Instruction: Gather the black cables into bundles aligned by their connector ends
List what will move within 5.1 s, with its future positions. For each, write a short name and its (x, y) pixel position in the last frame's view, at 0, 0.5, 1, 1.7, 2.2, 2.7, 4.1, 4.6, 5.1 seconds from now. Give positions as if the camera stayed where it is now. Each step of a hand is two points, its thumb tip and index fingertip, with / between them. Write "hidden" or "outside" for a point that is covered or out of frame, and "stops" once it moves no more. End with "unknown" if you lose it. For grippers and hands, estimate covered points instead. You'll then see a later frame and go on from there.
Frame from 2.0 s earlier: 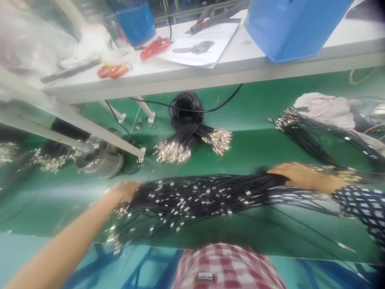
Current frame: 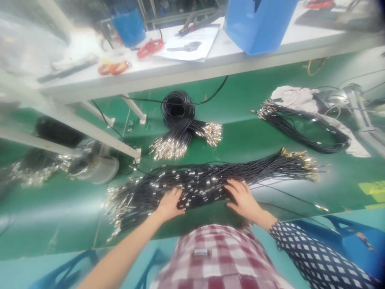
large bundle of black cables: (205, 183) (206, 186) (207, 185) (215, 179) (208, 181) (226, 191) (218, 192) (223, 191) (219, 206)
smaller bundle of black cables: hidden hidden hidden hidden hidden (221, 153) (211, 151) stops
left hand: (183, 211)/(182, 194) (176, 188)/(175, 175) (169, 184)/(167, 183) (206, 189)/(191, 159) (176, 194)/(170, 173) (168, 193)/(171, 185) (168, 190)/(155, 177) (154, 183)/(153, 182) (181, 195)/(182, 177)
right hand: (230, 200)/(225, 187) (237, 173)/(243, 170) (249, 180)/(248, 174) unknown

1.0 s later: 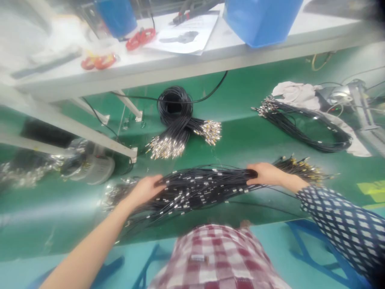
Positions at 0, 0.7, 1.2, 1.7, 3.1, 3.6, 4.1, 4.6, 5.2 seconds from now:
large bundle of black cables: (205, 186) (213, 179) (205, 183) (224, 193) (216, 193) (221, 192) (217, 207) (204, 215) (205, 233)
smaller bundle of black cables: hidden hidden hidden (219, 153) (209, 150) (209, 148) (208, 150) (208, 150) (203, 151)
left hand: (166, 185)/(164, 185) (204, 190)/(189, 160) (173, 195)/(167, 174) (165, 195)/(168, 186) (165, 191)/(152, 178) (151, 184)/(150, 182) (178, 197)/(179, 178) (170, 221)/(175, 214) (177, 243)/(178, 240)

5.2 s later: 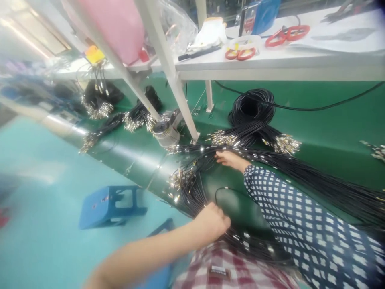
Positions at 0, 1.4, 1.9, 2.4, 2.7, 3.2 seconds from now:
large bundle of black cables: (247, 241) (245, 228) (260, 231) (253, 215) (262, 220) (262, 220)
smaller bundle of black cables: (271, 161) (269, 156) (269, 156) (269, 156) (277, 154) (284, 159)
left hand: (220, 229)/(221, 227) (217, 212)/(224, 210) (201, 208)/(216, 201) (209, 204)/(215, 188) (237, 157)/(236, 152) (238, 153)/(238, 150)
right hand: (216, 153)/(215, 158) (248, 212)/(256, 225) unknown

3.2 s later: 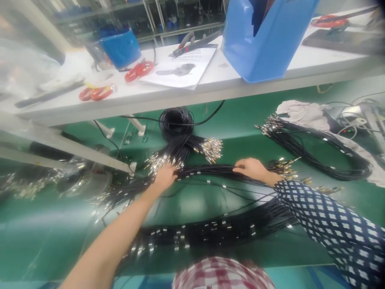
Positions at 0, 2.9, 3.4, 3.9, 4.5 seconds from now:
large bundle of black cables: (211, 233) (211, 233) (211, 233) (219, 237) (218, 234)
smaller bundle of black cables: (205, 171) (197, 186) (197, 186) (197, 186) (200, 178)
left hand: (175, 175)/(175, 172) (102, 168)/(88, 116) (52, 237)/(48, 238) (152, 232)/(135, 215) (133, 190)/(140, 185)

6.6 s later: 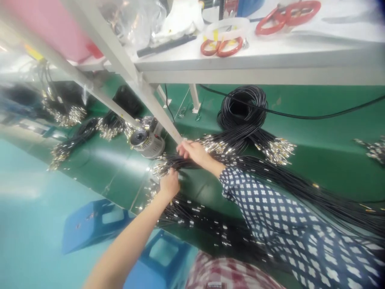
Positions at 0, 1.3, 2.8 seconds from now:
large bundle of black cables: (235, 239) (254, 252) (248, 264)
smaller bundle of black cables: (259, 169) (259, 173) (274, 179)
left hand: (177, 183)/(176, 172) (165, 172)/(164, 165) (205, 282)/(202, 268)
right hand: (182, 141)/(181, 148) (195, 237)/(196, 220) (242, 263)/(232, 239)

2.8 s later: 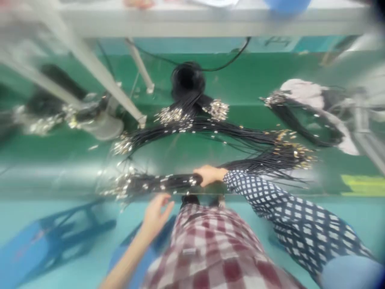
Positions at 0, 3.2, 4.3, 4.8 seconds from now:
large bundle of black cables: (202, 179) (281, 217) hidden outside
right hand: (202, 187)/(194, 178) outside/(357, 199) unknown

